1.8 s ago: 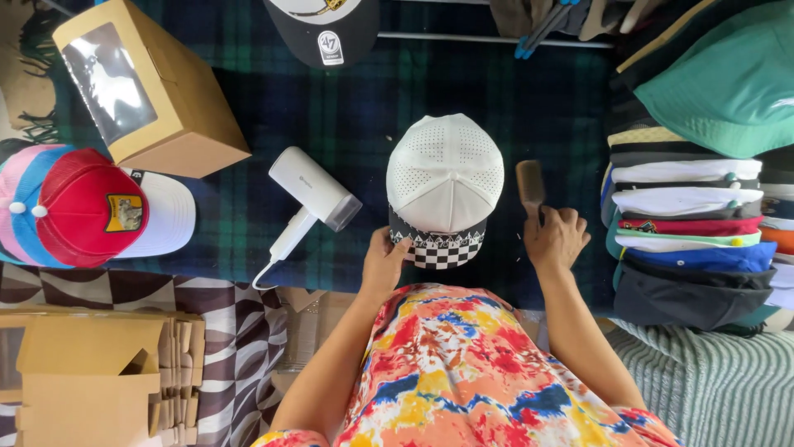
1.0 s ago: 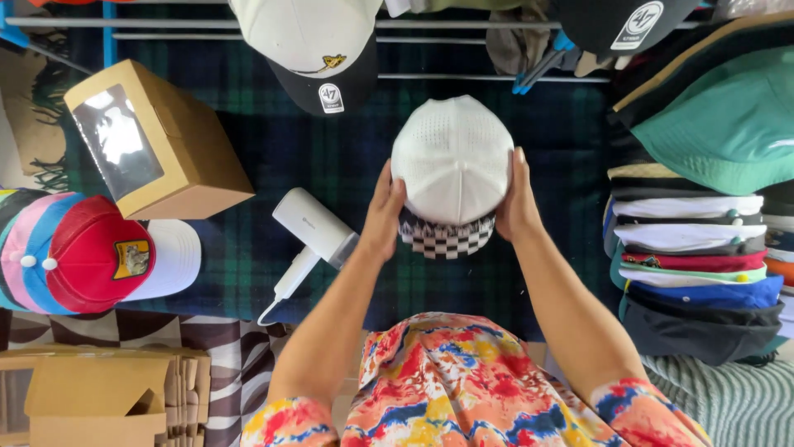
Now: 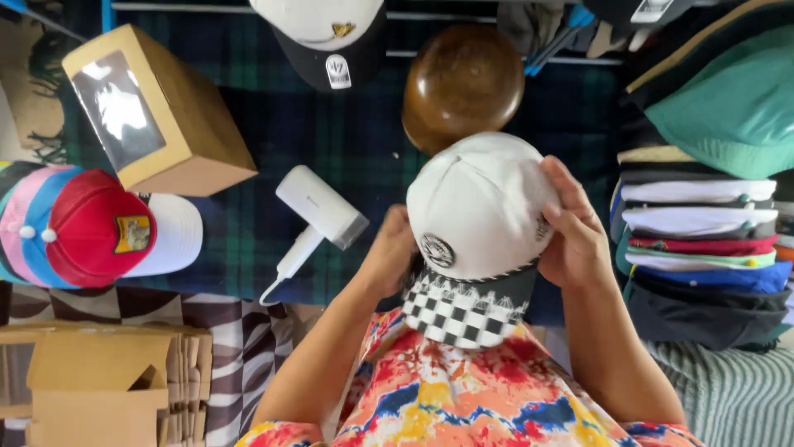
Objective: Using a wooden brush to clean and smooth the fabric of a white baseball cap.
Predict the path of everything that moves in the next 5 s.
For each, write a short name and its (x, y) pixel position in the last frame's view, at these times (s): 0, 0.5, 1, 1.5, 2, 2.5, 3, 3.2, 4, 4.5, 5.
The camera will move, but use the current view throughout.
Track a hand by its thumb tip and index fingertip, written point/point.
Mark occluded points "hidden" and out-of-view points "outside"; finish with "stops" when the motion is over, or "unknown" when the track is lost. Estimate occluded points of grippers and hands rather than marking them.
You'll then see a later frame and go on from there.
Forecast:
white baseball cap with checkered brim: (478, 233) (455, 239) (466, 241) (474, 245) (482, 248) (483, 248) (486, 254) (482, 249) (486, 252) (490, 252) (484, 246)
wooden brush: hidden (538, 210) (538, 210) (523, 215) (481, 180) (453, 206) (434, 274) (454, 200) (468, 216) (436, 263) (479, 200)
left hand: (424, 216)/(424, 217) (375, 233)/(396, 236) (407, 251)/(410, 250) (425, 262)/(422, 255) (434, 274)/(429, 262) (435, 273)/(431, 265) (438, 283)/(434, 276) (434, 278)/(429, 272) (433, 275)/(429, 272) (435, 279)/(430, 273) (430, 273)/(429, 272)
right hand: (552, 206)/(557, 164) (489, 202)/(497, 193) (540, 246)/(555, 231) (542, 268)/(535, 255) (487, 207)/(483, 223) (465, 226)/(476, 255) (452, 277)/(472, 287) (463, 221)/(471, 250) (478, 243)/(487, 261) (458, 272)/(470, 276) (484, 223)/(488, 246)

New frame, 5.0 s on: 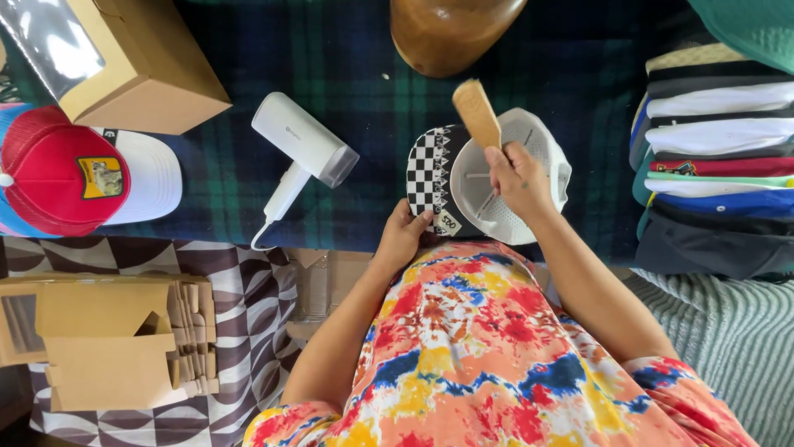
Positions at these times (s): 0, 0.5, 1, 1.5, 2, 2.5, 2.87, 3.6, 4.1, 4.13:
wooden brush: (479, 118) (429, 188) (466, 125) (448, 161) (473, 143) (470, 139) (447, 164) (424, 213) (504, 103) (506, 103)
left hand: (427, 209)/(425, 208) (433, 215)/(427, 214) (426, 215)/(423, 213) (429, 211)/(426, 209) (425, 213)/(424, 210) (424, 209)/(423, 208) (430, 211)/(426, 211) (434, 223)/(435, 221) (431, 213)/(429, 211) (431, 213)/(429, 211)
right hand: (486, 147)/(490, 175) (451, 195)/(468, 201) (482, 157)/(486, 176) (466, 190)/(480, 196) (493, 167)/(495, 187) (481, 168)/(486, 189) (469, 187)/(482, 201) (445, 219)/(465, 222) (510, 136)/(500, 156) (501, 145)/(496, 164)

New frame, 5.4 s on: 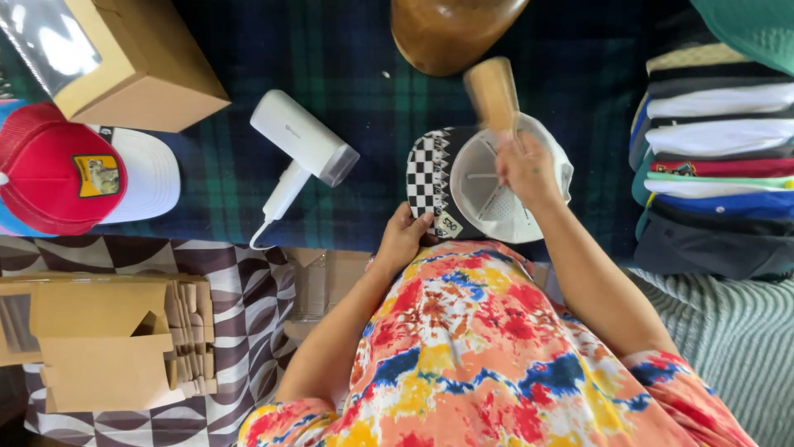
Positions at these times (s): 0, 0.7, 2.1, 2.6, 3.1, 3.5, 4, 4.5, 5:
wooden brush: (494, 99) (488, 112) (509, 104) (434, 204) (490, 109) (480, 111) (429, 215) (487, 112) (426, 212)
left hand: (428, 214)/(427, 211) (429, 212)/(427, 210) (429, 213)/(427, 211) (427, 215)/(425, 212) (429, 217)/(427, 212) (432, 218)/(431, 216) (438, 224)/(439, 225) (432, 217)/(431, 214) (431, 218)/(435, 221)
right hand: (502, 133)/(496, 157) (497, 142)/(493, 166) (514, 138)/(506, 158) (458, 209)/(474, 221) (497, 141)/(489, 160) (488, 143)/(487, 174) (450, 218)/(468, 225) (492, 146)/(491, 169) (450, 218)/(466, 223)

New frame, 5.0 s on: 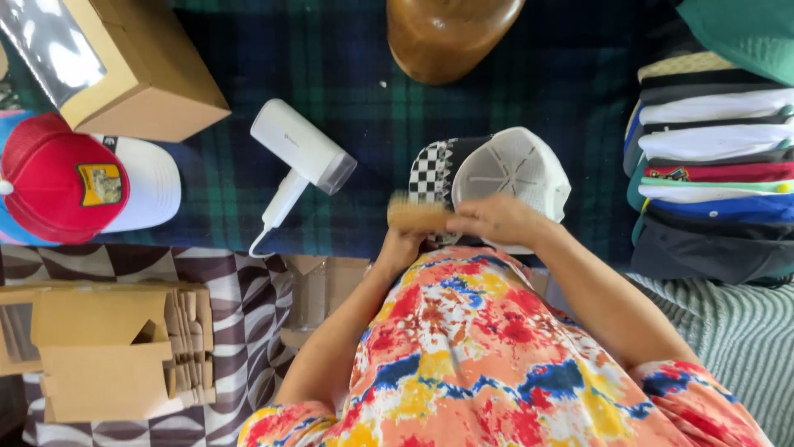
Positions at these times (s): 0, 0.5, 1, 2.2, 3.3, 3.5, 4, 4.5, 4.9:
white baseball cap with checkered brim: (493, 183) (485, 186) (490, 185) (430, 146) (431, 137) (429, 140) (441, 146) (444, 145) (430, 141)
wooden brush: (422, 216) (507, 100) (450, 161) (548, 133) (518, 166) (518, 165) (513, 157) (497, 168) (521, 163)
left hand: (428, 223)/(432, 225) (426, 224)/(423, 220) (426, 172)/(426, 175) (411, 191)/(408, 184) (416, 182)/(405, 169) (409, 185)/(405, 178) (425, 193)/(414, 177) (427, 190)/(414, 175) (412, 188)/(408, 180)
right hand: (445, 222)/(461, 226) (511, 135)/(502, 164) (473, 182)/(487, 204) (551, 164)/(543, 181) (522, 197)/(529, 210) (530, 191)/(529, 201) (518, 189)/(525, 199) (507, 188)/(514, 201) (534, 190)/(534, 202)

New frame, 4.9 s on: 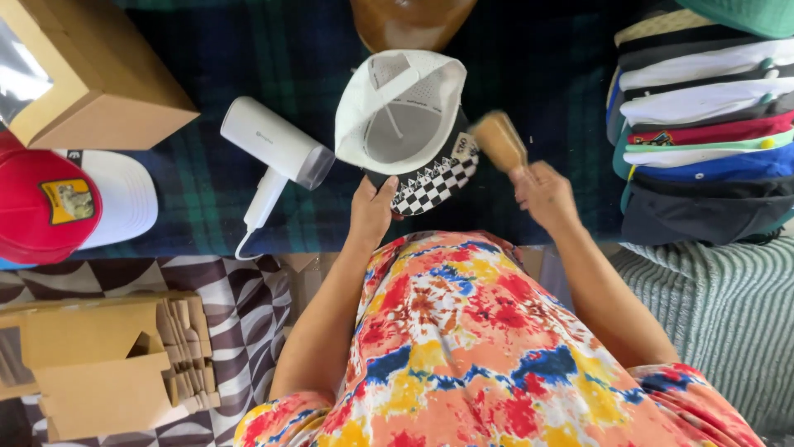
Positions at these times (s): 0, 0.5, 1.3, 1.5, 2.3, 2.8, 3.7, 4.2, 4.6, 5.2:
white baseball cap with checkered brim: (406, 129) (410, 128) (412, 123) (423, 124) (437, 134) (441, 133) (451, 140) (441, 132) (444, 140) (438, 136)
wooden brush: (501, 144) (470, 176) (448, 178) (453, 143) (466, 116) (417, 164) (469, 144) (427, 167) (472, 152) (419, 167)
left hand: (392, 179)/(388, 172) (394, 176)/(385, 163) (404, 187)/(392, 169) (403, 183)/(389, 165) (408, 186)/(395, 172) (407, 186)/(403, 176) (403, 191)/(403, 187) stops
right hand: (516, 170)/(518, 182) (483, 195)/(492, 201) (480, 202)/(480, 167) (477, 176)/(478, 148) (479, 160)/(478, 130) (449, 180)/(441, 159) (479, 166)/(478, 150) (459, 202)/(449, 183) (497, 179)/(493, 160) (440, 195)/(432, 172)

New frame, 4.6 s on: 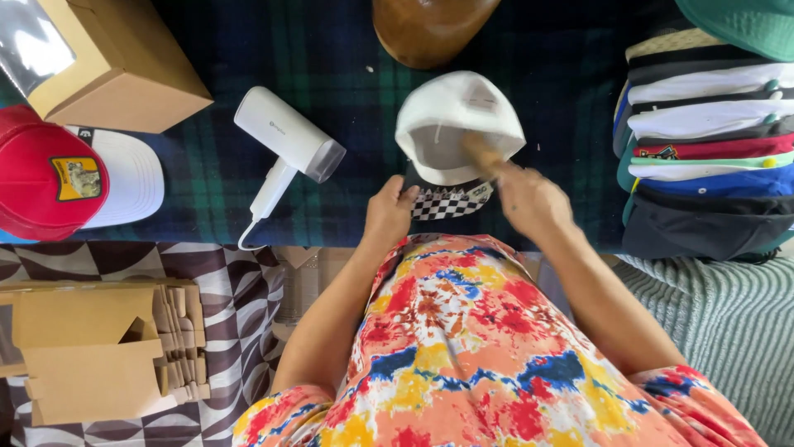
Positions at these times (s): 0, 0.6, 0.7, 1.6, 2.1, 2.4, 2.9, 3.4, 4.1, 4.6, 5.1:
white baseball cap with checkered brim: (457, 142) (450, 138) (450, 147) (457, 154) (448, 151) (440, 142) (446, 144) (452, 133) (452, 134) (448, 139) (439, 141)
wooden brush: (484, 155) (432, 166) (474, 158) (439, 166) (496, 125) (417, 161) (494, 129) (445, 155) (449, 163) (475, 144) (436, 172)
left hand: (411, 188)/(409, 189) (409, 187)/(408, 186) (398, 187)/(399, 188) (394, 164)/(386, 155) (387, 178)/(386, 175) (408, 187)/(403, 178) (387, 150)/(387, 131) (403, 187)/(400, 183) (396, 189)/(389, 183) (392, 190)/(382, 184) (388, 196)/(379, 190)
right hand: (507, 183)/(504, 164) (451, 195)/(444, 172) (490, 178)/(485, 163) (464, 189)/(463, 171) (498, 148)/(505, 136) (446, 190)/(440, 173) (512, 152)/(516, 143) (457, 183)/(462, 173) (463, 191)/(471, 185) (485, 174)/(497, 175) (447, 201)/(457, 202)

